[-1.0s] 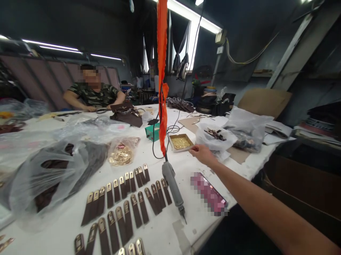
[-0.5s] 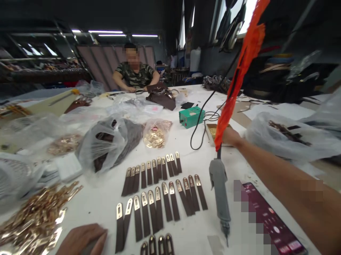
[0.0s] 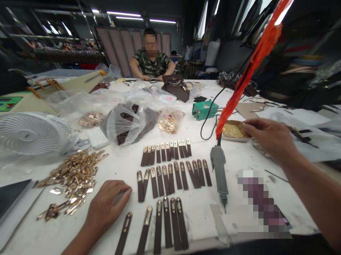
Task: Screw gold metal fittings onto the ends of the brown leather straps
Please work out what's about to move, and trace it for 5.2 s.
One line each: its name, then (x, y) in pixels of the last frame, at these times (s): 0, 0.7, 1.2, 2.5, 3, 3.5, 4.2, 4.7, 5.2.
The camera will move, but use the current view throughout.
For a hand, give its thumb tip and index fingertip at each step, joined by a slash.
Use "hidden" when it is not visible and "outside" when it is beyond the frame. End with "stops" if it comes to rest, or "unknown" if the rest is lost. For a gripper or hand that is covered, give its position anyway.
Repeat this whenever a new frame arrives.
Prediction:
gray electric screwdriver: (220, 174) (220, 174) (221, 171) (180, 152) (179, 155) (172, 144) (162, 133) stops
left hand: (129, 190)/(129, 189) (129, 191)/(129, 191) (128, 192)/(129, 192) (140, 198)/(140, 190) (139, 201)/(140, 191) (145, 186)/(147, 176) (155, 168)/(157, 167) (155, 169)/(153, 170) (155, 170)/(153, 168)
right hand: (235, 132)/(235, 131) (208, 167)/(206, 159) (218, 165)/(222, 164) (165, 153)/(172, 160) (163, 157)/(169, 162) (160, 147)/(166, 153) (153, 133)/(160, 142) stops

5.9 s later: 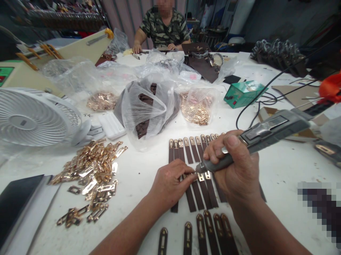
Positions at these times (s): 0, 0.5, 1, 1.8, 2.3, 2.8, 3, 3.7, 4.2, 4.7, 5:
gray electric screwdriver: (255, 137) (255, 138) (260, 110) (183, 116) (177, 119) (173, 115) (192, 105) (256, 139) (253, 142) (259, 130) (226, 106)
left hand: (196, 175)/(196, 175) (195, 175)/(194, 176) (171, 159)/(172, 153) (173, 160)/(173, 153) (173, 160)/(174, 153) (172, 159)/(173, 153) (172, 159)/(174, 154) (179, 141)/(179, 140) (178, 141)/(179, 141) (177, 142)/(181, 143) (182, 148)/(183, 143)
right hand: (226, 135)/(226, 149) (222, 138)/(223, 149) (214, 112)/(218, 128) (162, 116)/(170, 124) (159, 125)/(167, 134) (153, 119)/(165, 129) (169, 111)/(176, 122) (230, 142)/(233, 149) (229, 138)/(232, 148) (228, 128)/(231, 137) (201, 105)/(205, 118)

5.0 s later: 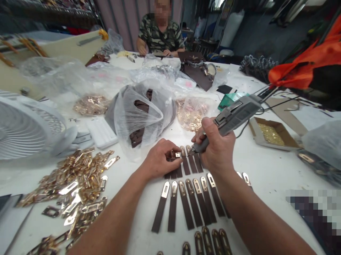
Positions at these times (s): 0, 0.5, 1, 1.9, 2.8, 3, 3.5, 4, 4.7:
gray electric screwdriver: (228, 122) (214, 122) (218, 123) (216, 120) (191, 126) (190, 127) (182, 129) (187, 128) (186, 129)
left hand: (180, 159)/(181, 154) (184, 161)/(182, 160) (186, 162)/(181, 160) (175, 157)/(175, 153) (172, 151)/(172, 152) (172, 151)/(172, 153) (171, 150)/(172, 146) (171, 150)/(172, 150) (171, 149)/(172, 150)
right hand: (204, 119)/(206, 131) (190, 119)/(194, 130) (194, 122)/(197, 132) (191, 120)/(195, 129) (171, 126)/(176, 136) (170, 131)/(177, 141) (161, 135)/(169, 142) (165, 132)/(175, 142) (167, 135)/(174, 143)

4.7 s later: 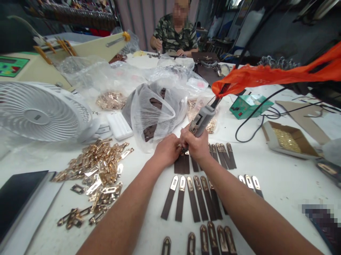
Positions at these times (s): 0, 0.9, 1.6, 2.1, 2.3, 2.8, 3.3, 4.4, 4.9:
gray electric screwdriver: (199, 126) (285, 165) (294, 172) (255, 134) (247, 134) (252, 134) (252, 135) (221, 124) (215, 125)
left hand: (181, 146)/(182, 146) (185, 142)/(185, 142) (193, 147)/(193, 148) (201, 162)/(196, 155) (200, 161)/(198, 156) (201, 161)/(199, 160) (200, 161)/(197, 160) (188, 149)/(190, 148) (187, 149)/(188, 148)
right hand: (180, 130)/(186, 138) (254, 158)/(253, 168) (263, 161)/(265, 173) (227, 126)/(225, 140) (223, 128)/(222, 140) (225, 128)/(224, 140) (226, 129)/(225, 140) (200, 120)/(200, 131) (194, 122)/(197, 135)

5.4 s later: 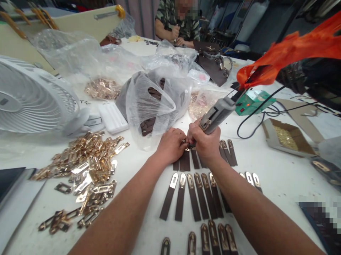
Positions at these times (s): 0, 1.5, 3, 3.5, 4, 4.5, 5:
gray electric screwdriver: (212, 119) (279, 158) (229, 114) (226, 115) (218, 116) (222, 118) (284, 126)
left hand: (186, 144)/(186, 144) (199, 149)/(200, 146) (198, 158)/(195, 145) (198, 157)/(195, 147) (198, 157)/(194, 148) (198, 157)/(195, 147) (197, 156)/(196, 145)
right hand: (189, 124)/(194, 134) (263, 151)/(257, 164) (210, 108)/(210, 122) (207, 110)/(208, 122) (195, 118)/(201, 131) (199, 121)/(203, 133) (259, 120)/(246, 132)

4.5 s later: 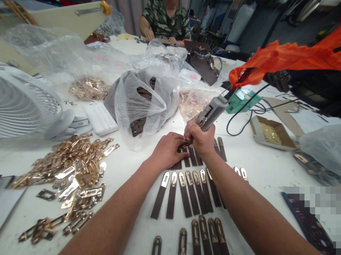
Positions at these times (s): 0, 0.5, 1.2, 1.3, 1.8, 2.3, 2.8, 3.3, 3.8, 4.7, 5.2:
gray electric screwdriver: (209, 118) (263, 124) (257, 151) (256, 150) (253, 150) (275, 144) (240, 112) (223, 112) (219, 116) (279, 128) (298, 171)
left hand: (189, 156)/(187, 146) (188, 155)/(188, 144) (195, 147)/(190, 137) (195, 147)/(191, 135) (193, 151)/(192, 139) (194, 152)/(192, 138) (194, 153)/(193, 141) (195, 155)/(193, 143) (195, 154)/(192, 144) (195, 154)/(193, 143) (199, 153)/(200, 143)
right hand: (188, 121)/(193, 132) (240, 118)/(232, 130) (245, 149)/(236, 161) (242, 149)/(234, 160) (238, 150)/(231, 164) (252, 145)/(246, 158) (216, 108)/(214, 121) (201, 111)/(202, 127) (196, 117)/(201, 130) (250, 126)/(241, 137) (271, 168)/(259, 171)

